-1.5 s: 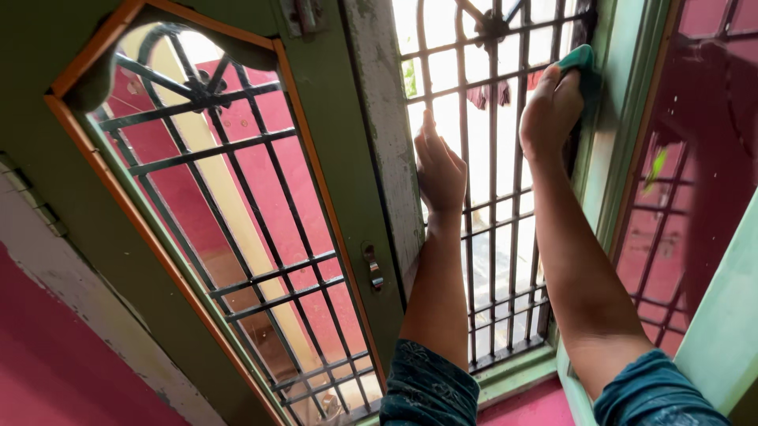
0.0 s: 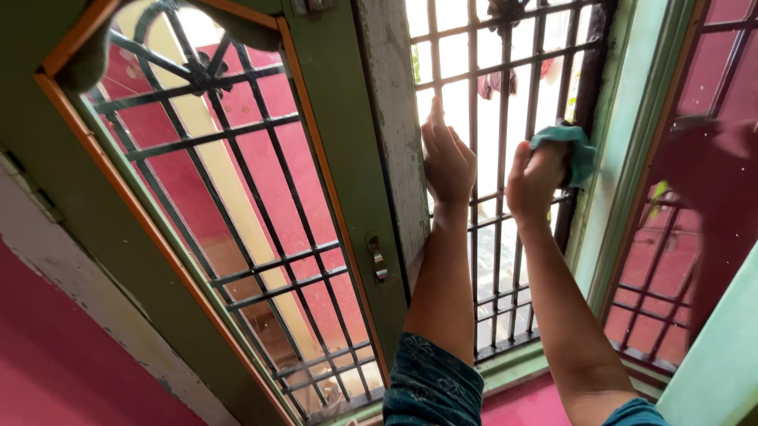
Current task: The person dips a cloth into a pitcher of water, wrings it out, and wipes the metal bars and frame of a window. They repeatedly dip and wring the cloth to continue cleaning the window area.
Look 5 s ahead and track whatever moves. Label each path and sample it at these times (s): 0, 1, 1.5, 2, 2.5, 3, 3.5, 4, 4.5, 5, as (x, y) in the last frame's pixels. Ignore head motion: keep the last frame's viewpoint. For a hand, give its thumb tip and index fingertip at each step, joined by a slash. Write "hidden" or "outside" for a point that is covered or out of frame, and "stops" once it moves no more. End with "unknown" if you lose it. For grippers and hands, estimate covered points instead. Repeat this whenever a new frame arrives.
teal and dark cloth: (568, 151) (529, 165) (492, 99) (476, 101) (475, 182) (454, 99) (455, 182) (457, 196) (445, 263) (465, 351)
left hand: (445, 129)/(433, 100) (449, 128)/(430, 100) (457, 130)/(429, 100) (457, 136)/(425, 103) (459, 144)/(422, 112) (460, 109)/(433, 89) (493, 113)/(444, 67) (490, 134)/(449, 87) (565, 230)/(511, 196) (742, 369)/(678, 282)
right hand: (522, 142)/(529, 138) (474, 158)/(501, 147) (487, 107)/(479, 100) (483, 95)/(459, 112) (472, 187)/(463, 192) (445, 104)/(421, 101) (416, 207)/(426, 174) (407, 233)/(410, 203) (427, 280)/(434, 275) (439, 379)/(443, 374)

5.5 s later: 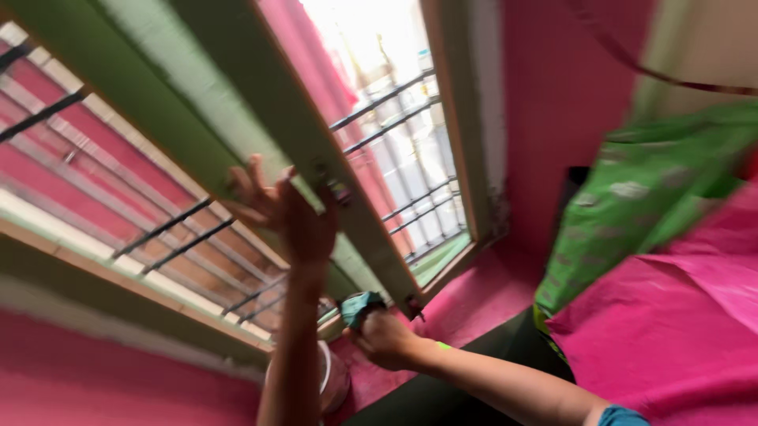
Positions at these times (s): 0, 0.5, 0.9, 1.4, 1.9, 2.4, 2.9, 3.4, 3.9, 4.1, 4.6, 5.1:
teal and dark cloth: (361, 308) (408, 254) (402, 273) (384, 249) (402, 257) (489, 277) (417, 156) (343, 108) (363, 103) (370, 101) (390, 97) (438, 69)
light green framed glass window shutter: (373, 106) (373, 106) (373, 106) (394, 256) (415, 257) (461, 238) (551, 89) stops
green window shutter with orange trim: (130, 189) (130, 189) (266, 184) (245, 207) (241, 219) (220, 222) (207, 212) (182, 201) stops
left hand: (330, 179)/(293, 168) (312, 223)/(280, 213) (304, 312)/(300, 299) (299, 328)/(295, 309) (293, 325)/(293, 310) (297, 330)/(295, 317) (302, 331)/(303, 317) (343, 284)/(336, 264) (389, 79)/(334, 55) (385, 72)/(324, 58) (373, 71)/(311, 68) (392, 70)/(322, 67)
right hand: (347, 330)/(354, 328) (393, 288)/(395, 288) (384, 303)/(393, 298) (356, 271)/(365, 264) (377, 279)/(392, 286) (467, 285)/(479, 298) (386, 177)/(399, 165) (329, 135)/(320, 118) (340, 141)/(334, 134) (338, 135)/(333, 125) (348, 129)/(350, 105) (412, 86)/(420, 80)

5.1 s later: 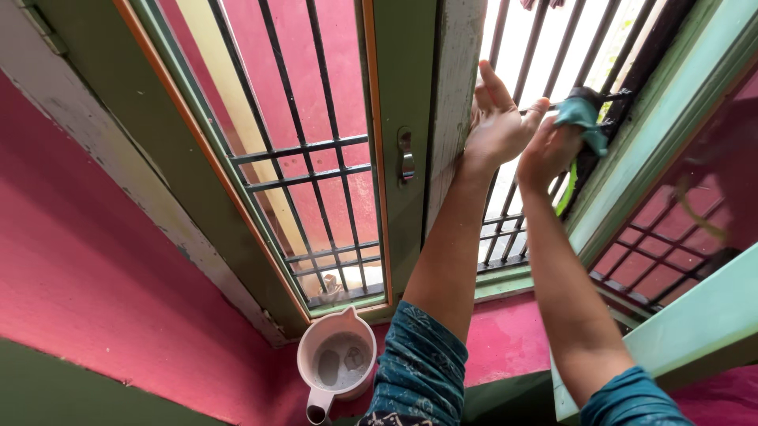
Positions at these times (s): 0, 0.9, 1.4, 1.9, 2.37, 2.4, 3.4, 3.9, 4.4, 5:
teal and dark cloth: (582, 116) (584, 126) (554, 132) (612, 130) (511, 161) (513, 160) (515, 166) (508, 170) (516, 169) (543, 154)
left hand: (547, 99)/(475, 66) (516, 86)/(475, 75) (509, 81)/(472, 72) (525, 81)/(474, 80) (531, 78)/(478, 84) (531, 77)/(476, 83) (521, 81)/(469, 75) (521, 84)/(469, 74) stops
right hand: (547, 122)/(554, 118) (563, 125)/(577, 114) (527, 140)/(534, 127) (585, 127)/(580, 129) (460, 174)/(464, 167) (459, 177)/(466, 165) (478, 175)/(492, 161) (470, 177)/(482, 176) (475, 175)/(493, 167) (499, 147)/(511, 153)

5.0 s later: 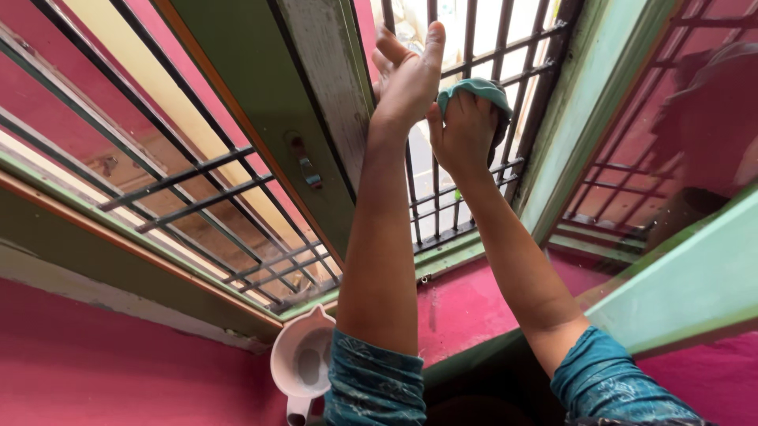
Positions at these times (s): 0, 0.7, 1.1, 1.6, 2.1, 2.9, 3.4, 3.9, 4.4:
teal and dark cloth: (478, 101) (480, 121) (509, 95) (502, 105) (534, 94) (527, 98) (554, 75) (551, 73) (536, 93)
left hand: (439, 25)/(374, 22) (451, 52)/(378, 29) (455, 56)/(375, 31) (455, 57)/(374, 32) (456, 63)/(375, 39) (454, 63)/(374, 31) (446, 55)/(379, 34) (446, 57)/(381, 33) (443, 79)/(396, 72)
right hand: (428, 103)/(446, 106) (440, 136)/(456, 114) (465, 96)/(477, 87) (460, 118)/(475, 107) (493, 103)/(507, 93) (485, 111)/(506, 94) (528, 64)/(530, 76) (518, 77)/(532, 72) (498, 101)/(523, 84)

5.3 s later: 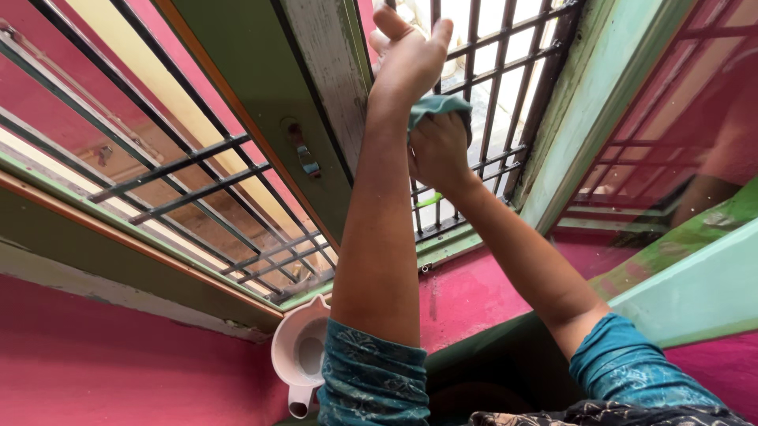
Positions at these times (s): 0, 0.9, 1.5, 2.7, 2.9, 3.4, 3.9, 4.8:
teal and dark cloth: (441, 111) (444, 81) (532, 29) (430, 150) (430, 181) (422, 153) (424, 127) (420, 134)
left hand: (447, 20)/(384, 16) outside/(379, 6) outside/(374, 8) (444, 24)/outside (439, 19)/outside (443, 13)/outside (447, 15)/outside outside
right hand: (393, 140)/(403, 126) (408, 108)/(412, 80) (491, 50)/(501, 26) (395, 180)/(390, 158) (404, 201)/(403, 182) (396, 171)/(410, 179) (398, 150)/(401, 145) (401, 144)/(399, 128)

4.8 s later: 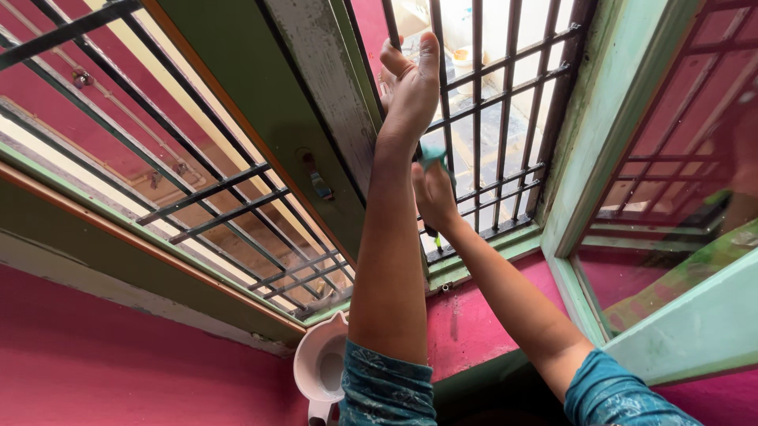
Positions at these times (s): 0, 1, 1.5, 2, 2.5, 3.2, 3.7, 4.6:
teal and dark cloth: (434, 160) (441, 263) (451, 166) (457, 136) (455, 138) (476, 180) (481, 135) (484, 172)
left hand: (430, 37)/(394, 36) (436, 45)/(387, 39) (447, 55)/(378, 38) (450, 60)/(374, 41) (453, 67)/(378, 44) (438, 105)/(430, 75) (435, 109)/(431, 80) (438, 109)/(434, 80)
right hand: (416, 169)/(414, 154) (436, 277)/(432, 267) (423, 175)/(427, 161) (429, 149)/(441, 146) (434, 151)/(436, 152) (458, 184)/(466, 173) (459, 136)/(473, 133) (462, 182)/(472, 171)

